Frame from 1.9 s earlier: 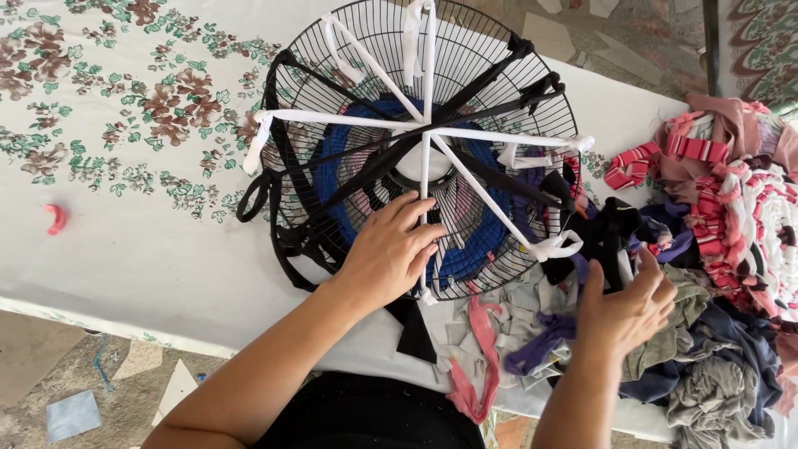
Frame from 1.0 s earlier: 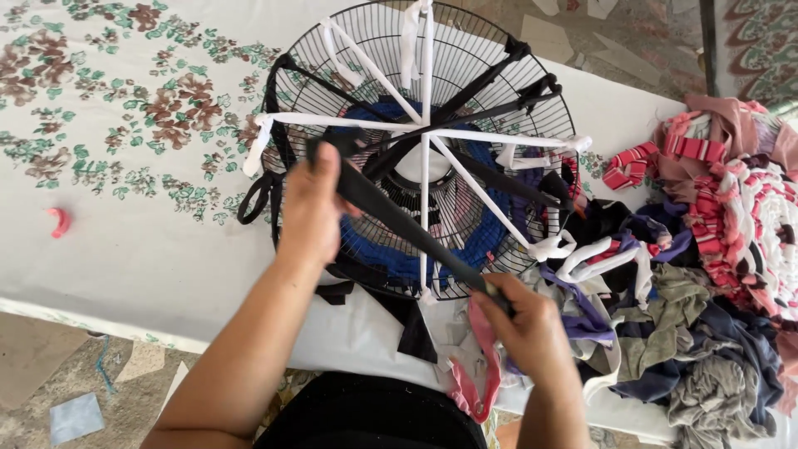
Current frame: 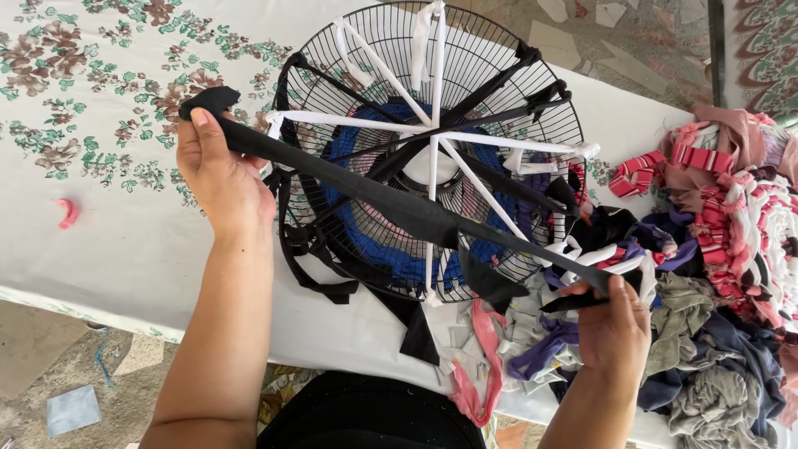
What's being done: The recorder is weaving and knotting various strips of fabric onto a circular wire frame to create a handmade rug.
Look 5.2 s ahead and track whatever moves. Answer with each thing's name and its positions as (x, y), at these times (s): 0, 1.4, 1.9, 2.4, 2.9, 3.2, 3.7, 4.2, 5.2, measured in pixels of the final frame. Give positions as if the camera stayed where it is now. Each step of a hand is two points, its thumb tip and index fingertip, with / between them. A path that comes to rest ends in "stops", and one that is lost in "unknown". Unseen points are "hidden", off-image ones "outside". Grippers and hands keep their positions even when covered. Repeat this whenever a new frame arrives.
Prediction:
black fabric strip: (399, 208) (305, 235) (463, 263) (489, 221) (498, 238) (486, 215) (425, 201) (495, 230) (489, 256)
left hand: (195, 108)/(222, 107) (189, 99)/(228, 114) (449, 264)/(465, 238) (389, 272)/(380, 291) (366, 327)/(324, 339) (382, 314)/(369, 313) (223, 178)/(236, 206) (480, 281)/(483, 251) (426, 301)/(397, 310)
right hand: (616, 279)/(596, 283) (672, 268)/(666, 265) (467, 284)/(457, 283) (683, 185)/(660, 192) (714, 146)/(689, 144) (600, 129)/(579, 128) (663, 189)/(650, 206) (530, 201)/(511, 225) (595, 175)/(585, 191)

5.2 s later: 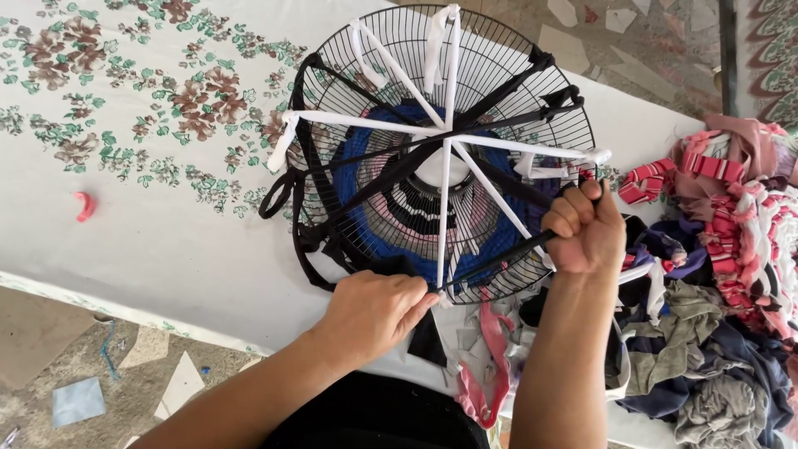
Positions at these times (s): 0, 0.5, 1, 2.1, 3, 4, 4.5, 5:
black fabric strip: (499, 261) (440, 274) (436, 250) (443, 228) (507, 162) (438, 176) (440, 187) (497, 163)
left hand: (437, 303)/(408, 311) (430, 262)/(413, 261) (220, 159)/(248, 209) (392, 209)/(398, 238) (491, 6)/(495, 25) unknown
right hand: (607, 182)/(596, 198) (440, 290)/(452, 272) (684, 238)/(650, 268) (508, 266)/(501, 279) (435, 393)/(425, 376) (356, 381)/(346, 367) (358, 388)/(349, 373) (377, 353)/(372, 289)

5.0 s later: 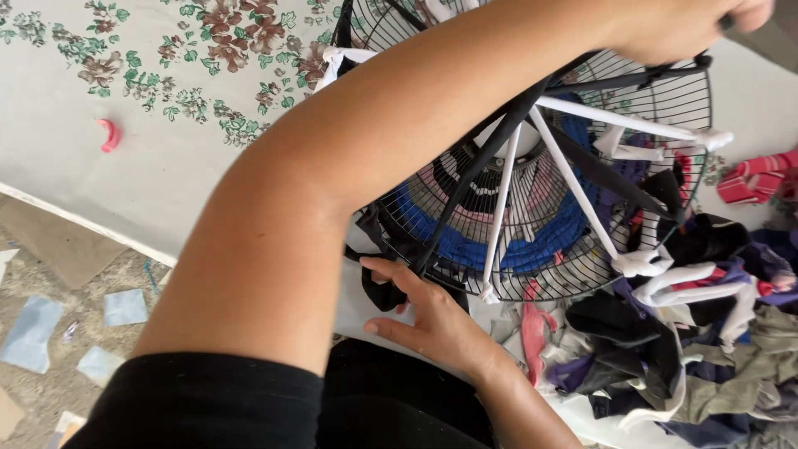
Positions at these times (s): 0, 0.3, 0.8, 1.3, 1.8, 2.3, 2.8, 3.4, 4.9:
black fabric strip: (489, 150) (490, 174) (583, 327) (577, 305) (573, 359) (573, 359) (573, 359) (573, 359) hidden
long black fabric loop: hidden hidden hidden hidden (761, 205) outside (575, 217) (491, 194) (475, 206)
left hand: (709, 42)/(733, 42) (639, 56)/(704, 17) (520, 298)/(549, 255) (524, 300)/(525, 289) (486, 281)/(485, 273) (492, 273)/(492, 264) (475, 218)/(481, 225) (229, 94)/(254, 136) (366, 150)/(368, 112)
right hand: (364, 333)/(366, 262) (373, 328)/(374, 279) (450, 347)/(453, 332) (558, 318)/(577, 273) (792, 196)/(776, 202) outside (636, 249)/(633, 244) outside (602, 262)/(612, 262)

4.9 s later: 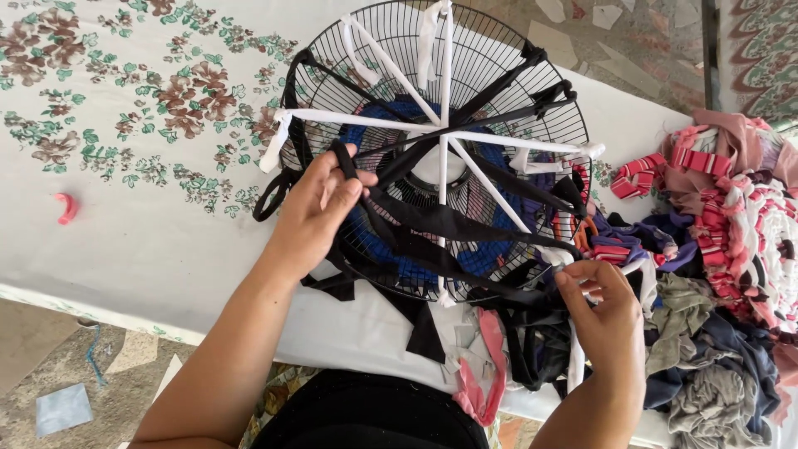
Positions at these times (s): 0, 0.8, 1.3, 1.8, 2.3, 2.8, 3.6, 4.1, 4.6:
long black fabric loop: (449, 231) (448, 244) (451, 226) (443, 221) (429, 232) (450, 294) (460, 283) (413, 244) (427, 244)
left hand: (353, 183)/(353, 152) (416, 264)/(422, 258) (188, 126)/(197, 134) (169, 134)/(164, 138) (274, 148)/(281, 117) (443, 319)/(445, 286) (445, 297)/(439, 292) (350, 192)/(351, 178) (402, 234)/(399, 218)
right hand: (560, 275)/(568, 275) (488, 307)/(483, 296) (783, 367)/(755, 350) (741, 308)/(743, 299) (645, 275)/(640, 264) (454, 317)/(456, 281) (476, 280)/(468, 279) (542, 279)/(541, 272) (579, 222)/(587, 230)

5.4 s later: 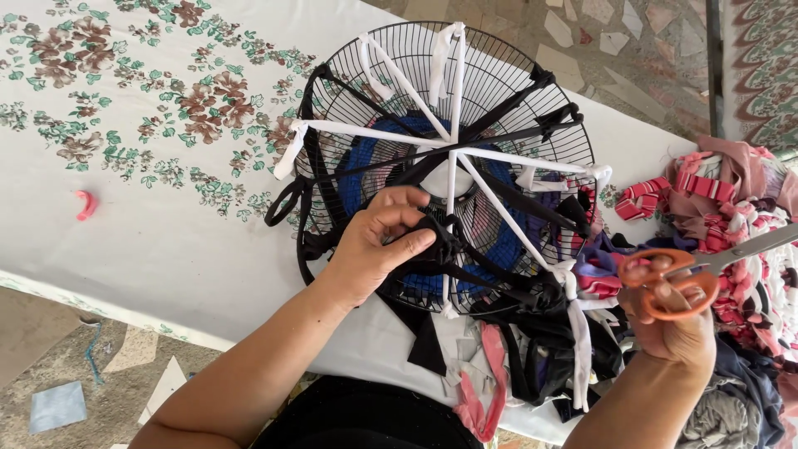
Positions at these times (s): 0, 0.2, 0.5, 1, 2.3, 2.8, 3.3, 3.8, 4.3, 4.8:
long black fabric loop: (449, 247) (452, 252) (459, 262) (463, 257) (480, 263) (478, 276) (468, 268) (457, 283) (454, 284) (440, 278)
orange-handled scissors: (701, 266) (702, 264) (573, 262) (529, 267) (491, 312) (489, 317) (517, 320) (490, 337) (484, 330) (483, 334)
left hand: (429, 238)/(428, 234) (440, 252)/(440, 244) (467, 279)/(462, 261) (460, 264)/(463, 246) (485, 284)/(486, 250) (484, 300)/(488, 268) (470, 278)/(474, 260) (464, 294)/(447, 259) (462, 290)/(445, 259) (453, 274)/(453, 256)
right hand: (671, 290)/(661, 264) (675, 289)/(663, 271) (505, 303)/(527, 272) (507, 300)/(499, 296) (491, 360)/(458, 339) (486, 362)/(460, 346) (506, 360)/(474, 346) (498, 381)/(471, 362) (483, 374)/(467, 344) (491, 376)/(477, 378)

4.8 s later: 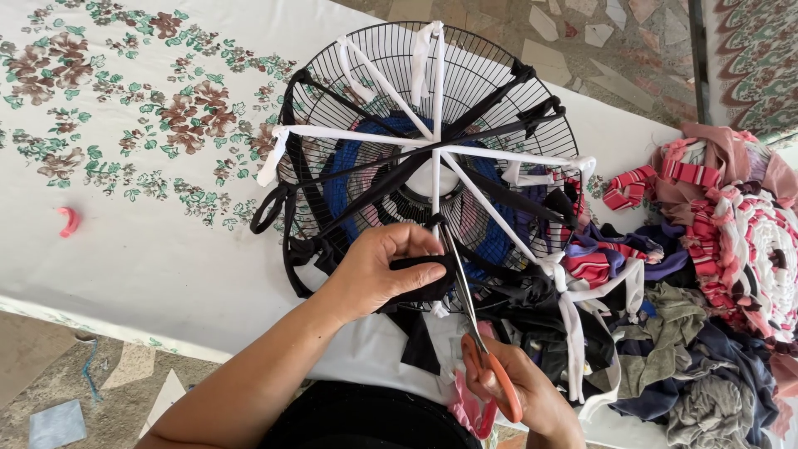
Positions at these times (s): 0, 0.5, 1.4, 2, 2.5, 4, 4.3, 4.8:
long black fabric loop: (426, 277) (432, 284) (394, 265) (398, 272) (374, 259) (309, 243) (299, 238) (305, 253)
orange-handled scissors: (474, 331) (468, 331) (633, 270) (594, 297) (594, 297) (594, 297) (594, 297) hidden
left hand: (439, 273)/(439, 255) (442, 285)/(443, 282) (393, 247)/(398, 233) (388, 250)/(388, 251) (337, 209)/(353, 217) (135, 171)/(163, 174) (66, 175)/(101, 181) (63, 176)/(84, 184)
right hand: (484, 372)/(471, 376) (474, 376)/(467, 371) (609, 297)/(621, 306) (453, 255)/(451, 241) (428, 252)/(419, 246) (455, 285)/(461, 228) (510, 275)/(513, 251) (499, 257)/(509, 223)

